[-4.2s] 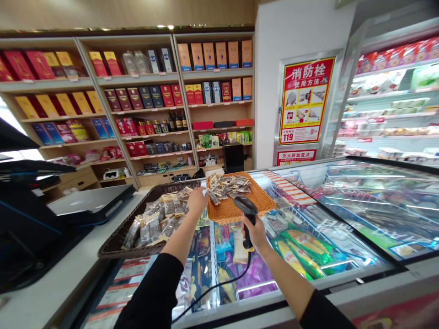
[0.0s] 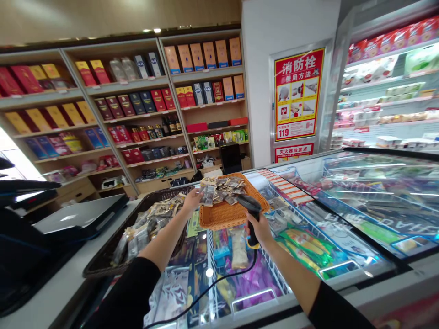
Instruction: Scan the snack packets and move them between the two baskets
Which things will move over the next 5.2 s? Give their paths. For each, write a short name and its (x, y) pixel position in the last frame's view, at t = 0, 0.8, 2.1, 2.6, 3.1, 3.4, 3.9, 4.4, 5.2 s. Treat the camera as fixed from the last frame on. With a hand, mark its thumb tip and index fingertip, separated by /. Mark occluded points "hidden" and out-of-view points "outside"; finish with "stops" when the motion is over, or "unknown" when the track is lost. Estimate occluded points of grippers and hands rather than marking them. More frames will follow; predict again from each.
black handheld barcode scanner: (251, 210) (212, 228) (260, 204) (260, 201) (260, 204) (251, 208) (213, 223) (214, 224) (250, 206)
clear snack packet: (208, 194) (193, 202) hidden hidden hidden hidden hidden hidden hidden
clear snack packet: hidden hidden hidden hidden (216, 187) (193, 198) (193, 199) (194, 199) hidden
left hand: (202, 193)/(201, 194) (191, 203)/(193, 200) (216, 196)/(215, 190) unknown
right hand: (245, 212)/(246, 218) (208, 240)/(213, 244) (255, 207)/(255, 211) (255, 203)/(253, 208) (255, 206)/(255, 209) (244, 212)/(245, 217) (209, 236)/(213, 238) (209, 235)/(214, 239) (244, 210)/(244, 213)

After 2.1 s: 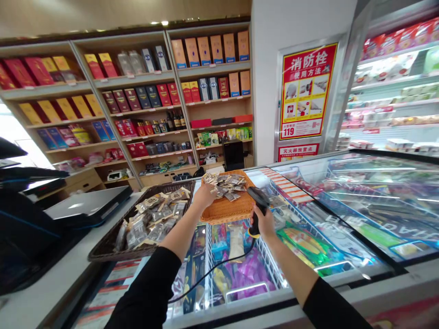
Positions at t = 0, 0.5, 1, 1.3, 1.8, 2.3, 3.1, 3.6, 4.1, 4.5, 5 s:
black handheld barcode scanner: (259, 202) (258, 199) (258, 202) (249, 205) (211, 218) (212, 219) (249, 203) (250, 200) (249, 203) (198, 224) (196, 225)
clear snack packet: hidden hidden (216, 183) (193, 193) (193, 194) (194, 194) hidden hidden hidden hidden hidden
clear snack packet: hidden hidden hidden hidden hidden hidden hidden hidden (195, 193) (180, 200) (179, 201)
right hand: (253, 204)/(253, 208) (253, 201)/(252, 206) (253, 203)/(253, 207) (242, 209)/(243, 214) (207, 229)/(211, 233) (207, 229)/(211, 233) (242, 206)/(242, 210) (245, 204)/(244, 206) (243, 208)/(244, 211) (195, 234)/(200, 240) (191, 236)/(198, 240)

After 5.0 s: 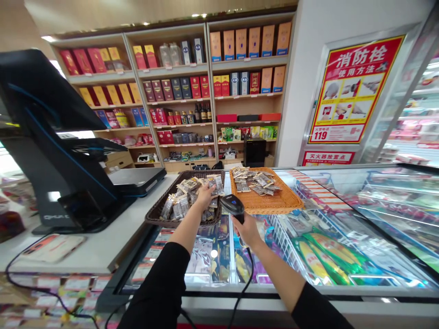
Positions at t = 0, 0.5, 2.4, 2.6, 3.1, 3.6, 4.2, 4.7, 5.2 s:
black handheld barcode scanner: (234, 207) (248, 206) (255, 203) (241, 206) (243, 205) (262, 203) (260, 203) (256, 203) (267, 200)
left hand: (218, 184)/(217, 183) (209, 183)/(213, 174) (221, 181)/(218, 178) (223, 182)/(223, 179) (224, 183)/(221, 178) (214, 187)/(210, 181) (205, 182)/(200, 179) (202, 173)/(201, 168) (216, 186)/(217, 180)
right hand: (230, 216)/(234, 220) (243, 209)/(245, 215) (253, 211)/(255, 214) (238, 215)/(240, 216) (240, 214)/(241, 217) (257, 204)/(258, 210) (254, 203)/(256, 211) (252, 203)/(253, 209) (262, 201)/(264, 208)

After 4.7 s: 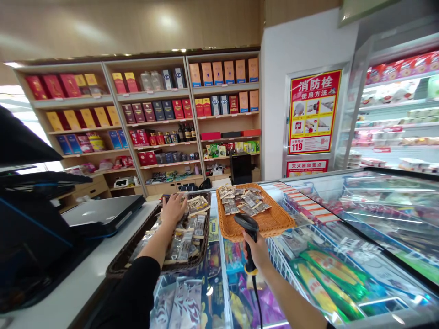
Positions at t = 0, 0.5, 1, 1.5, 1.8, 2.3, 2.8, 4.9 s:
black handheld barcode scanner: (248, 229) (259, 224) (285, 219) (284, 218) (275, 224) (240, 239) (241, 238) (275, 222)
clear snack packet: hidden hidden hidden (249, 204) (230, 203) (216, 211) (216, 211) hidden
left hand: (186, 199)/(184, 193) (202, 212)/(203, 204) (246, 204)/(245, 205) (250, 202)/(245, 199) (227, 198)/(223, 197) (215, 206)/(213, 205) (215, 206)/(213, 206) (230, 206)/(227, 205)
right hand: (243, 231)/(245, 237) (254, 227)/(257, 235) (279, 220)/(282, 227) (278, 218)/(281, 226) (269, 228)/(271, 233) (239, 253)/(241, 256) (238, 252)/(243, 255) (267, 224)/(270, 232)

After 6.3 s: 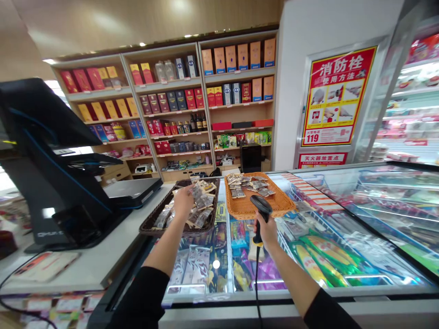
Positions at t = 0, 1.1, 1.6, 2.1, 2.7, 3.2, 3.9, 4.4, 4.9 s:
black handheld barcode scanner: (262, 209) (286, 202) (284, 205) (253, 211) (251, 212) (258, 213) (273, 209) (273, 202) (272, 205)
clear snack packet: hidden hidden (251, 185) (244, 186) (236, 186) hidden hidden hidden hidden
right hand: (255, 210)/(257, 218) (281, 203)/(282, 212) (278, 205)/(280, 213) (248, 216)/(251, 225) (247, 218)/(250, 224) (252, 216)/(255, 223) (269, 210)/(273, 219) (269, 204)/(267, 208) (267, 208)/(267, 213)

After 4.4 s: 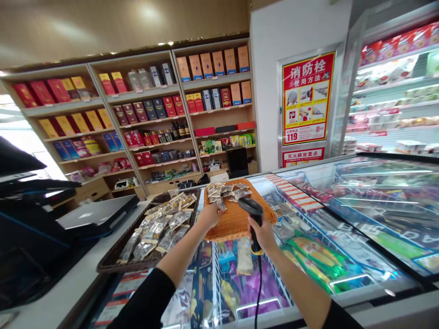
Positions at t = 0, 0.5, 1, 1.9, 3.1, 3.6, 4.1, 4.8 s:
black handheld barcode scanner: (252, 213) (252, 216) (255, 217) hidden (254, 217) (252, 217) (251, 218) (231, 231)

